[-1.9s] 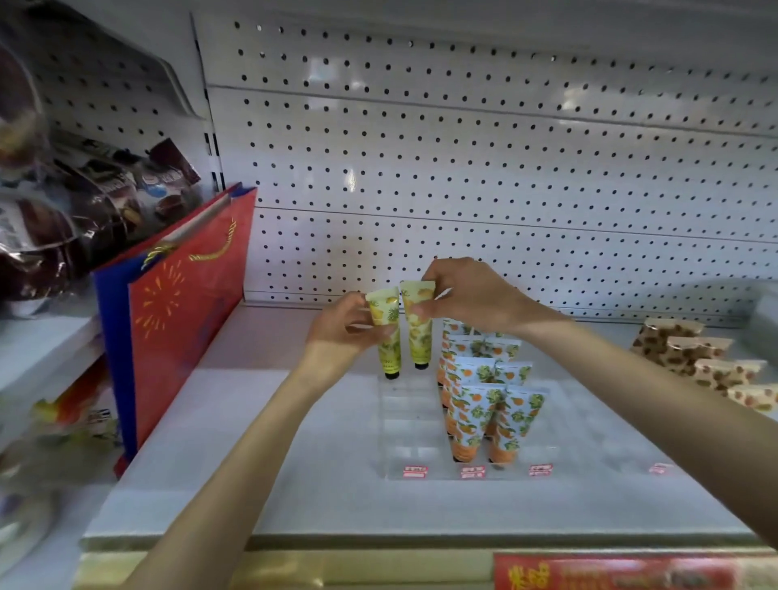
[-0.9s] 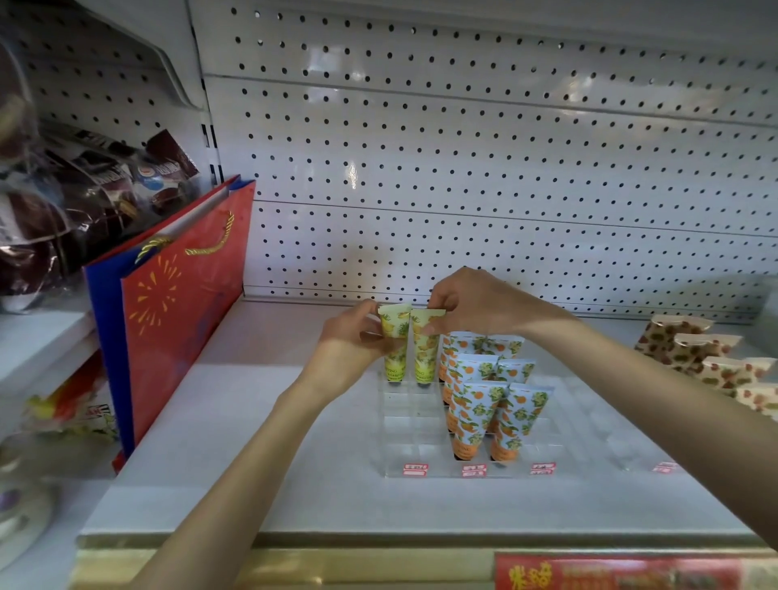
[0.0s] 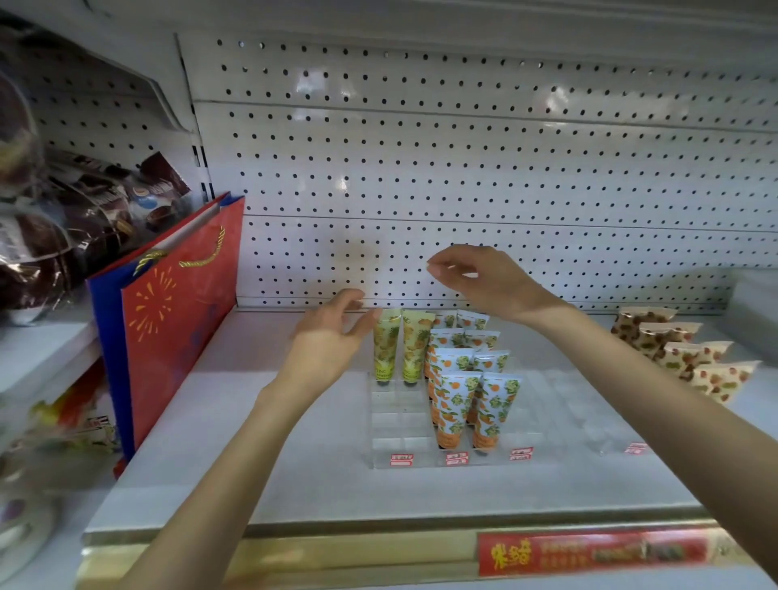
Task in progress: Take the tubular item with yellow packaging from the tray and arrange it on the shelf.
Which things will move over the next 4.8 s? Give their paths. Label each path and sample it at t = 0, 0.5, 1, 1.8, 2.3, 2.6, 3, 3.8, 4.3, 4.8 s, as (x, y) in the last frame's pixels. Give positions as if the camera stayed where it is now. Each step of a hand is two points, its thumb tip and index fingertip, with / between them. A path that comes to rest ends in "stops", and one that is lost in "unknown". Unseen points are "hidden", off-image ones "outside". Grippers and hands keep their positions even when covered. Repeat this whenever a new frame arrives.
left hand: (378, 307)/(366, 294) (424, 315)/(376, 270) (653, 361)/(556, 276) outside outside outside outside outside outside outside
right hand: (429, 265)/(425, 265) (548, 314)/(559, 264) outside outside outside outside outside outside outside outside

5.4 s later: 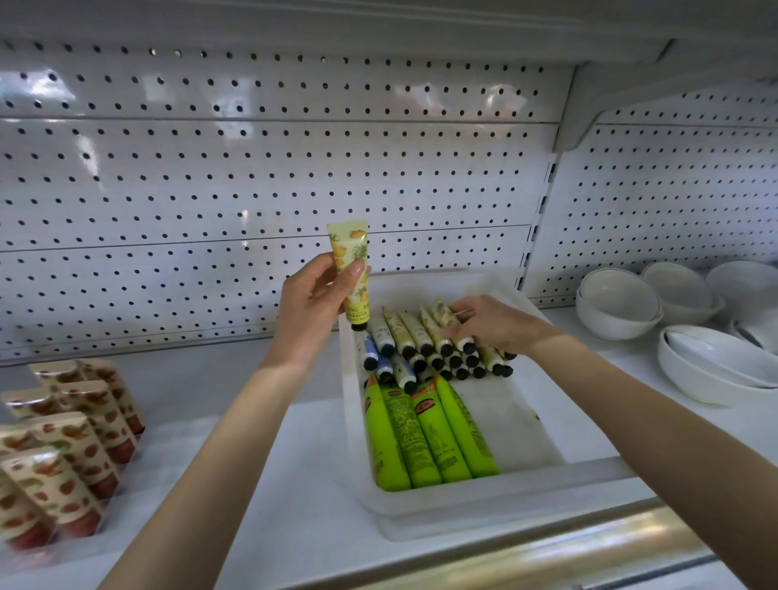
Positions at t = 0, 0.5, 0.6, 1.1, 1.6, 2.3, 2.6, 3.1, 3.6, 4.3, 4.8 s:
yellow pineapple-print tube: (353, 275) (342, 297) (335, 307) (239, 332) outside outside outside outside outside outside outside
yellow pineapple-print tube: (453, 327) (439, 310) (432, 306) (333, 317) (53, 339) outside outside outside outside outside outside
left hand: (356, 264)/(365, 258) (346, 280)/(349, 274) (338, 288)/(338, 285) (246, 305)/(247, 300) outside outside outside unknown
right hand: (438, 336)/(448, 310) (427, 299)/(425, 293) (422, 292)/(420, 285) (321, 296)/(329, 289) (40, 309)/(53, 296) outside outside outside outside outside outside

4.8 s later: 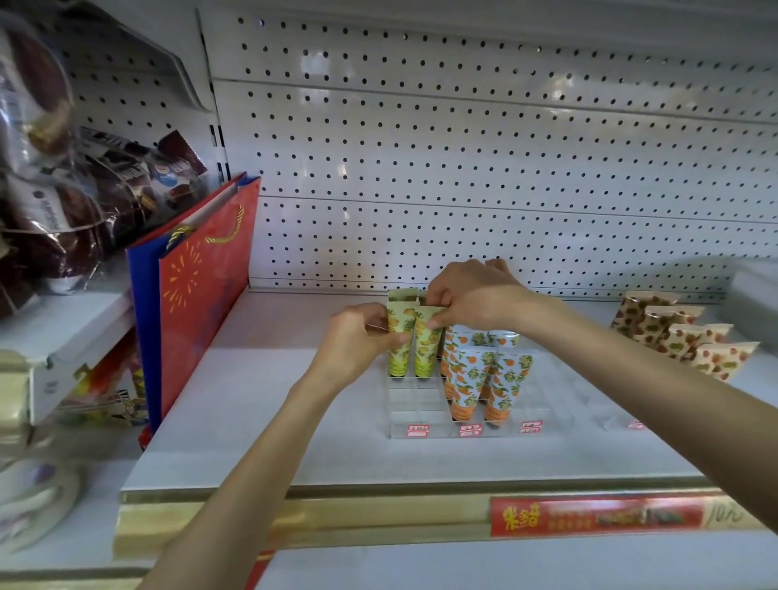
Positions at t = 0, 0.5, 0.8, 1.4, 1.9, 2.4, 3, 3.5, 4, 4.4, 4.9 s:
yellow pineapple-print tube: (427, 342) (433, 326) stops
left hand: (409, 338)/(403, 328) (409, 328)/(400, 310) (394, 270)/(382, 255) (714, 361)/(596, 283) outside outside outside outside outside outside outside
right hand: (421, 319)/(425, 307) (436, 290)/(436, 293) (514, 238)/(510, 215) outside outside outside outside outside outside outside outside

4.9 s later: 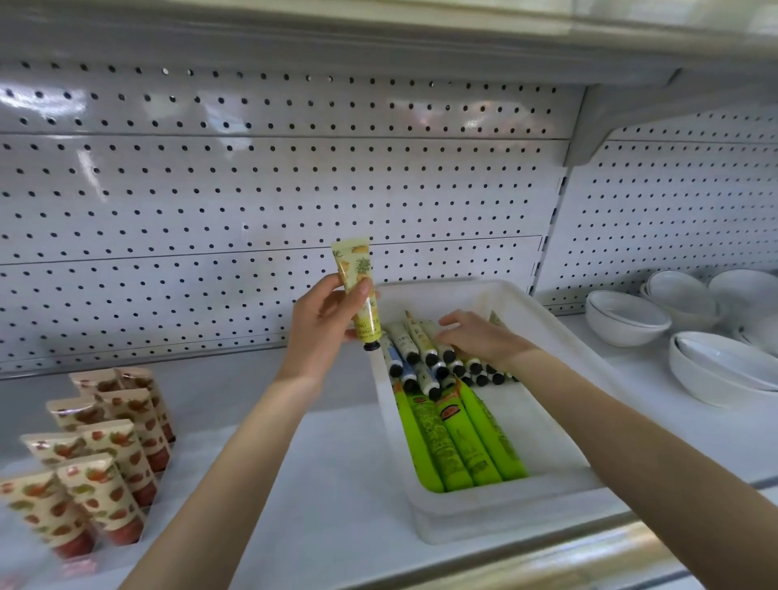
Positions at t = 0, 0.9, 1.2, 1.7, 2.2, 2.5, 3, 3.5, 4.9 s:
yellow pineapple-print tube: (359, 293) (338, 312) (321, 324) (204, 337) outside outside outside outside outside
yellow pineapple-print tube: (440, 342) (430, 287) (425, 275) (306, 308) (112, 363) (11, 430) outside outside outside
left hand: (363, 283)/(369, 280) (343, 299)/(349, 298) (326, 309)/(331, 311) (203, 320)/(215, 316) outside outside outside unknown
right hand: (434, 336)/(438, 320) (433, 294)/(423, 288) (423, 279)/(411, 287) (293, 308)/(289, 305) (61, 369)/(77, 343) outside outside outside outside

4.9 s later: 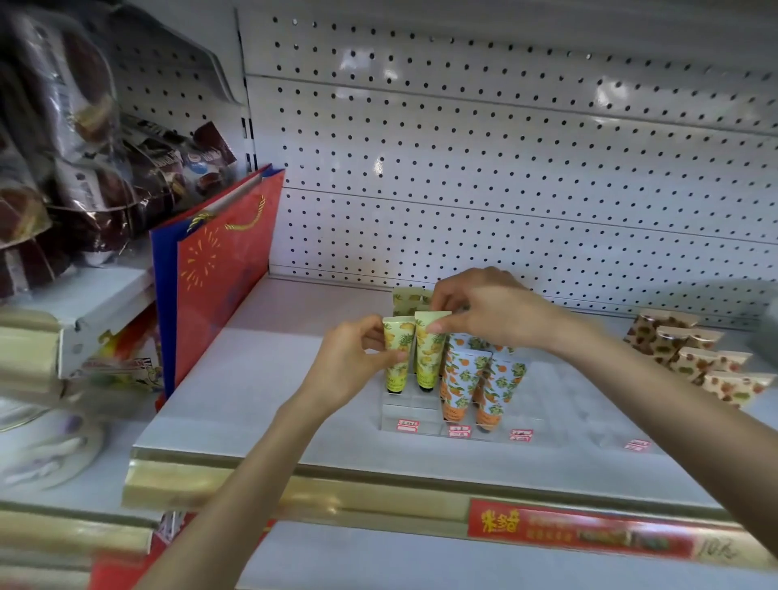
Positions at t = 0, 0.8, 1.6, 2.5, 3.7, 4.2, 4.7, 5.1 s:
left hand: (407, 354)/(401, 339) (413, 355)/(405, 337) (417, 297)/(389, 245) (731, 349)/(664, 286) outside outside outside outside
right hand: (423, 327)/(430, 321) (431, 326)/(435, 324) (530, 318)/(559, 266) outside outside outside outside outside

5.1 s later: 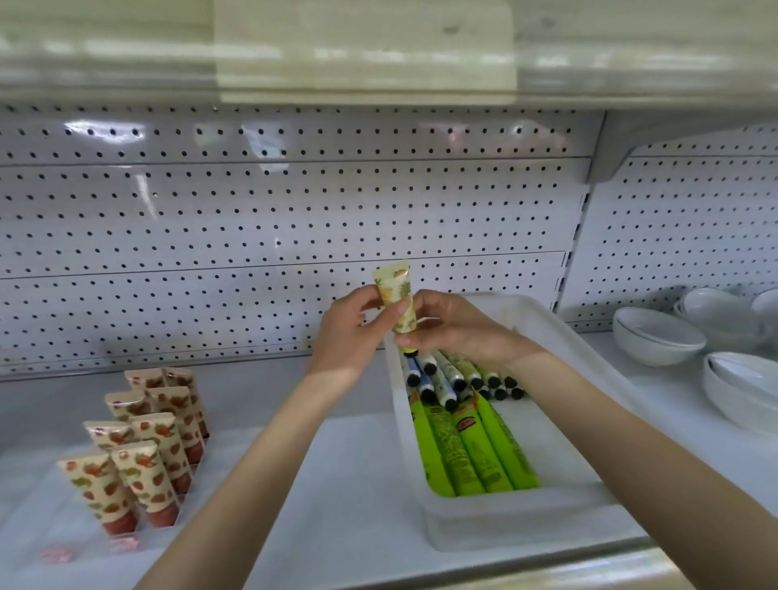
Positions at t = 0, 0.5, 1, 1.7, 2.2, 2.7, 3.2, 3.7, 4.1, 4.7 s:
yellow pineapple-print tube: (399, 307) (383, 313) (378, 319) (377, 310) (341, 334) (211, 348) outside outside outside outside
yellow pineapple-print tube: hidden (462, 365) (459, 363) (447, 311) (418, 313) (291, 338) (21, 404) outside outside outside
left hand: (407, 297)/(409, 294) (386, 300)/(393, 294) (381, 307)/(387, 303) (378, 298)/(384, 293) (339, 315)/(347, 310) (204, 322)/(214, 314) outside/(6, 365) outside outside outside
right hand: (399, 342)/(399, 327) (476, 327)/(473, 323) (454, 368)/(453, 340) (441, 322)/(432, 303) (403, 309)/(387, 294) (294, 317)/(275, 316) (64, 374)/(86, 358) outside outside outside

